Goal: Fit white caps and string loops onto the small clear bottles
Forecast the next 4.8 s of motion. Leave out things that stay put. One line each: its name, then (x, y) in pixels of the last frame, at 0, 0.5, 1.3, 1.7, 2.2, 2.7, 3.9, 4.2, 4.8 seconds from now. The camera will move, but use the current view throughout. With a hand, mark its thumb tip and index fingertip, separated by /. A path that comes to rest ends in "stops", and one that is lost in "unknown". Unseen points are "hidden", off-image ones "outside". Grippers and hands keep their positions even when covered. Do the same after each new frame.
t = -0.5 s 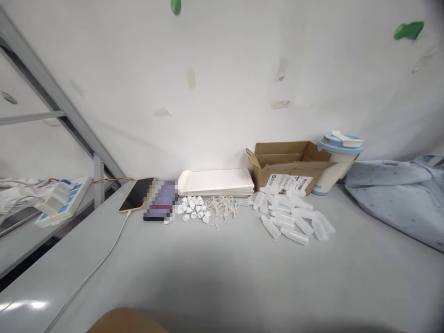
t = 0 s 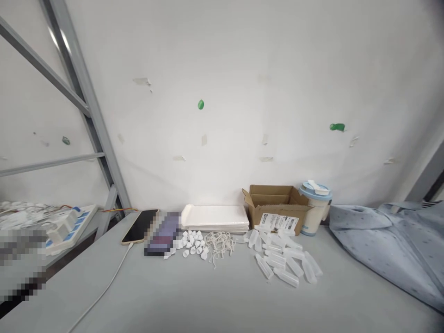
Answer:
small clear plastic bottle: (264, 265) hidden hidden (258, 262) (257, 260) (255, 269) stops
white string loop: hidden hidden hidden hidden hidden (240, 257) (244, 267) (248, 266) (250, 264)

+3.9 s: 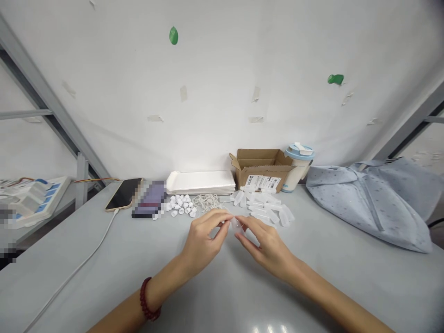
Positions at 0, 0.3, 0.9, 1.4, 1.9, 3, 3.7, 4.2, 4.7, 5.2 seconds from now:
small clear plastic bottle: (237, 225) (238, 224) (239, 222) (239, 219) (242, 222) (185, 230) (174, 237) (165, 236) stops
white string loop: (230, 219) (233, 218) (235, 217) (235, 214) (240, 207) hidden hidden hidden hidden hidden
left hand: (226, 222)/(237, 219) (228, 224)/(239, 222) (225, 227)/(239, 218) (226, 228)/(240, 218) (233, 239)/(248, 223) (184, 240)/(188, 221) (170, 248)/(180, 229) (183, 237)/(184, 222) (210, 220)/(220, 213) (208, 216)/(217, 207)
right hand: (240, 235)/(232, 220) (240, 234)/(234, 218) (244, 230)/(231, 213) (246, 226)/(237, 211) (247, 220)/(240, 210) (237, 229)/(235, 223) (240, 224)/(238, 219) (242, 222)/(240, 217) (251, 218)/(243, 214) (250, 208)/(241, 204)

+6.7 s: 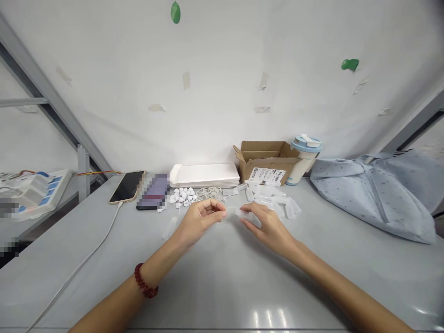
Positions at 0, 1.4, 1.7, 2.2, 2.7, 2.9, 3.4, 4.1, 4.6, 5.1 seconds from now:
small clear plastic bottle: (241, 213) (238, 214) (237, 216) (239, 221) (238, 226) (239, 222) (210, 220) (177, 230) (177, 234) (177, 234)
white string loop: (226, 212) (228, 215) (229, 215) (226, 213) (232, 204) (237, 199) hidden hidden hidden hidden
left hand: (228, 213)/(225, 212) (228, 215)/(226, 215) (229, 217)/(227, 218) (235, 219)/(233, 218) (235, 220)/(233, 217) (241, 236)/(243, 213) (209, 233)/(216, 211) (172, 241)/(182, 225) (199, 204)/(197, 205) (192, 206)/(200, 198)
right hand: (244, 219)/(240, 213) (243, 220)/(238, 213) (243, 221)/(238, 214) (241, 224)/(233, 216) (238, 223)/(230, 218) (242, 217)/(231, 215) (236, 227)/(227, 222) (237, 223)/(233, 223) (244, 214)/(241, 212) (251, 211)/(242, 204)

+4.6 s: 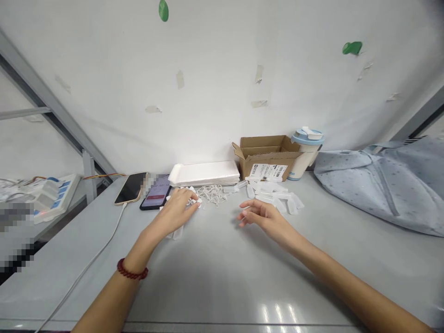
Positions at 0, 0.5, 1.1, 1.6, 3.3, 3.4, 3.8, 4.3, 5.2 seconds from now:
small clear plastic bottle: hidden hidden (235, 188) (252, 205) (237, 223) stops
white string loop: hidden hidden hidden hidden (224, 220) (225, 220) (225, 221) (230, 215) (238, 204)
left hand: (198, 203)/(198, 203) (192, 204)/(201, 197) (194, 203)/(201, 207) (198, 198)/(203, 196) (201, 225)/(203, 231) unknown
right hand: (243, 211)/(240, 209) (251, 208)/(242, 201) (234, 193)/(230, 190) (247, 207)/(244, 205) (234, 231)/(230, 217) (235, 231)/(230, 217) (235, 231)/(230, 217) (236, 228)/(230, 216) (238, 218)/(231, 227)

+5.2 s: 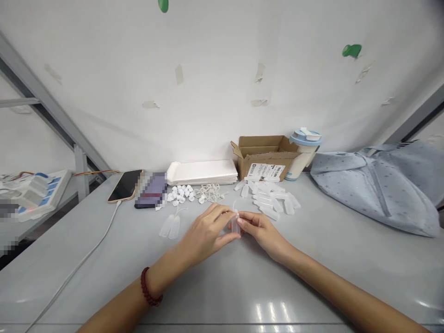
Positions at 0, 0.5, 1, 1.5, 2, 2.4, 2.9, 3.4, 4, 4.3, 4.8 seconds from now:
small clear plastic bottle: (236, 225) (233, 226) (188, 222) (182, 227) (181, 232) stops
small clear plastic bottle: (269, 212) (269, 212) (269, 212) (269, 212) (268, 211) (267, 210) (265, 212) (242, 215) (242, 218) (241, 223) (237, 226)
white string loop: hidden hidden hidden hidden hidden hidden (203, 187) (234, 218) (233, 217) (232, 213) (231, 220)
left hand: (238, 235)/(239, 218) (237, 238)/(240, 215) (188, 232)/(192, 214) (179, 238)/(186, 221) (197, 203)/(198, 202) (191, 205)/(203, 197) (193, 203)/(206, 190) (217, 227)/(233, 220) (220, 225)/(233, 218) (226, 217)/(231, 217) (235, 226)/(234, 223)
right hand: (236, 217)/(228, 226) (235, 221)/(226, 227) (237, 219)/(231, 220) (238, 218)/(234, 220) (253, 207)/(246, 206) (266, 212)/(263, 206) (268, 215)/(265, 213) (246, 217)/(241, 210) (243, 221)/(238, 214) (239, 225)/(237, 219) (236, 233)/(235, 226)

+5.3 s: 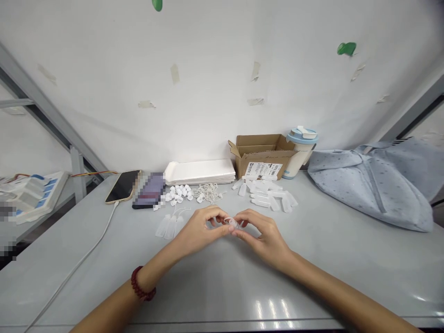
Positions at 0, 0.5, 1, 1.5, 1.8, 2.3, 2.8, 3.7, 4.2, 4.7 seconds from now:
small clear plastic bottle: (234, 225) (238, 223) (233, 225) (189, 228) (188, 228) (185, 230) (185, 230) (185, 230) hidden hidden
small clear plastic bottle: (260, 202) (260, 202) (260, 202) (260, 202) (260, 202) (260, 202) hidden hidden (242, 198) (232, 211)
white string loop: (228, 219) (237, 202) (232, 202) hidden hidden hidden hidden hidden hidden hidden
white string loop: hidden hidden hidden hidden hidden hidden hidden (213, 185) (218, 198) (219, 208)
left hand: (233, 226)/(233, 225) (237, 233)/(238, 212) (236, 235)/(239, 216) (193, 240)/(192, 221) (191, 240)/(192, 221) (192, 235)/(193, 218) (218, 210)/(220, 206) (212, 195)/(213, 187) (214, 206)/(218, 204) (218, 211)/(218, 209)
right hand: (233, 231)/(233, 225) (243, 217)/(233, 212) (238, 220)/(226, 216) (232, 234)/(223, 227) (232, 231)/(227, 227) (235, 225)/(230, 224) (245, 203)/(239, 195) (238, 206)/(238, 192) (241, 203)/(241, 204) (240, 215)/(237, 211)

